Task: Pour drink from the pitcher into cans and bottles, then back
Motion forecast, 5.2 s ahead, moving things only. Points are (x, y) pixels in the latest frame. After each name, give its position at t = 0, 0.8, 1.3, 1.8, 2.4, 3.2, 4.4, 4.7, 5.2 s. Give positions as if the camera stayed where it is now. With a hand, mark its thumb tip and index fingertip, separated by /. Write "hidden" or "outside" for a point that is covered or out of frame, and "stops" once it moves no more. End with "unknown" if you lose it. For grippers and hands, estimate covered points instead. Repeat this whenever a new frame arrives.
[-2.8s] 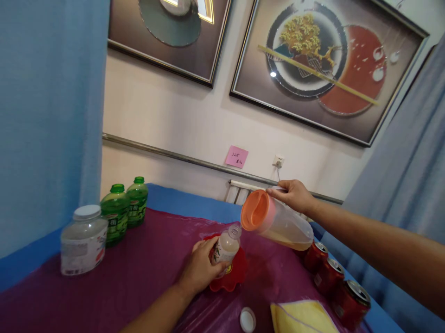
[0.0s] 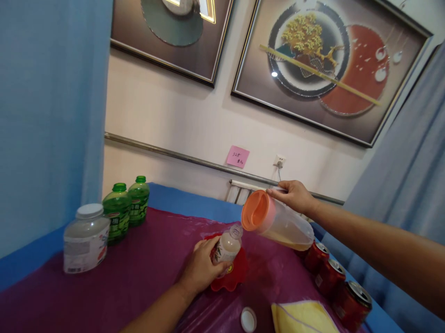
clear pitcher with orange lid: (278, 221) (277, 222) (274, 225) (271, 235) (272, 246) (273, 240) stops
small clear bottle with white label: (228, 250) (227, 250) (227, 250) (224, 244) (223, 243) (237, 248) (303, 295) (299, 292) (294, 282)
white bottle cap: (248, 320) (248, 320) (248, 320) (248, 320) (248, 320) (248, 320) (248, 310) (247, 313) (241, 316)
left hand: (226, 264)/(225, 238) (226, 264)/(225, 238) (225, 262)/(224, 237) (226, 250)/(221, 231) (227, 249)/(218, 231) (235, 260)/(225, 233) (253, 313)/(266, 301) (255, 315)/(263, 311) (243, 328)/(254, 322)
right hand: (266, 192)/(285, 198) (265, 193)/(285, 199) (268, 193)/(288, 199) (294, 211)/(298, 229) (299, 228)/(296, 241) (243, 272)/(254, 234) (301, 291)/(306, 265) (303, 284)/(300, 260) (309, 275)/(294, 249)

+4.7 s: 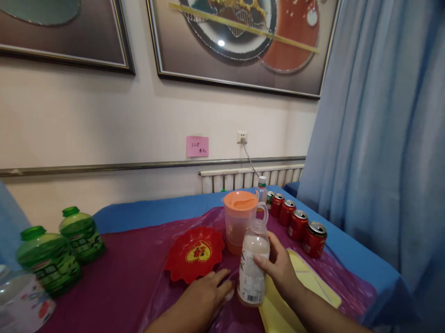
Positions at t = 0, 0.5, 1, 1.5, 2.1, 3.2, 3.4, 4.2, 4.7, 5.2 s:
small clear bottle with white label: (254, 265) (244, 259) (248, 246) (209, 270) (226, 300) (212, 246) (215, 245) (216, 249) stops
white bottle cap: (230, 293) (225, 299) (226, 316) (185, 233) (200, 273) (208, 223) (210, 225) (212, 227) (208, 231) (207, 234)
left hand: (227, 297)/(237, 288) (216, 314)/(227, 303) outside/(222, 325) (180, 240)/(178, 230) (200, 284)/(194, 251) (209, 225)/(206, 212) (214, 226)/(211, 214) (212, 227)/(215, 215) (212, 230)/(212, 213) (214, 231)/(213, 213)
right hand: (254, 257)/(256, 233) (253, 249)/(246, 227) (262, 227)/(249, 209) (206, 281)/(214, 239) (243, 322)/(235, 277) (206, 253)/(215, 221) (210, 254)/(218, 222) (210, 256)/(217, 225) (207, 259)/(216, 226) (207, 262)/(215, 227)

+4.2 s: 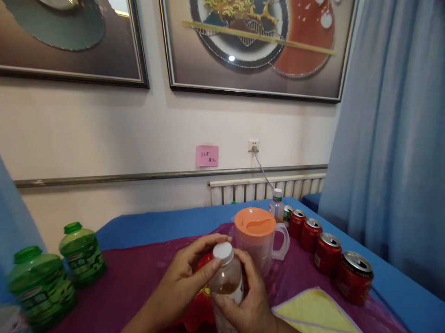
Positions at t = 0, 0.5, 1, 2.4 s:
small clear bottle with white label: (227, 289) (225, 286) (223, 288) (315, 219)
white bottle cap: (222, 252) (220, 255) (220, 260) (316, 189)
left hand: (223, 259)/(227, 240) (222, 263)/(222, 236) (224, 266)/(224, 237) (213, 246)/(215, 235)
right hand: (220, 298)/(229, 253) (216, 301)/(227, 255) (215, 305)/(226, 257) (308, 208)/(315, 198)

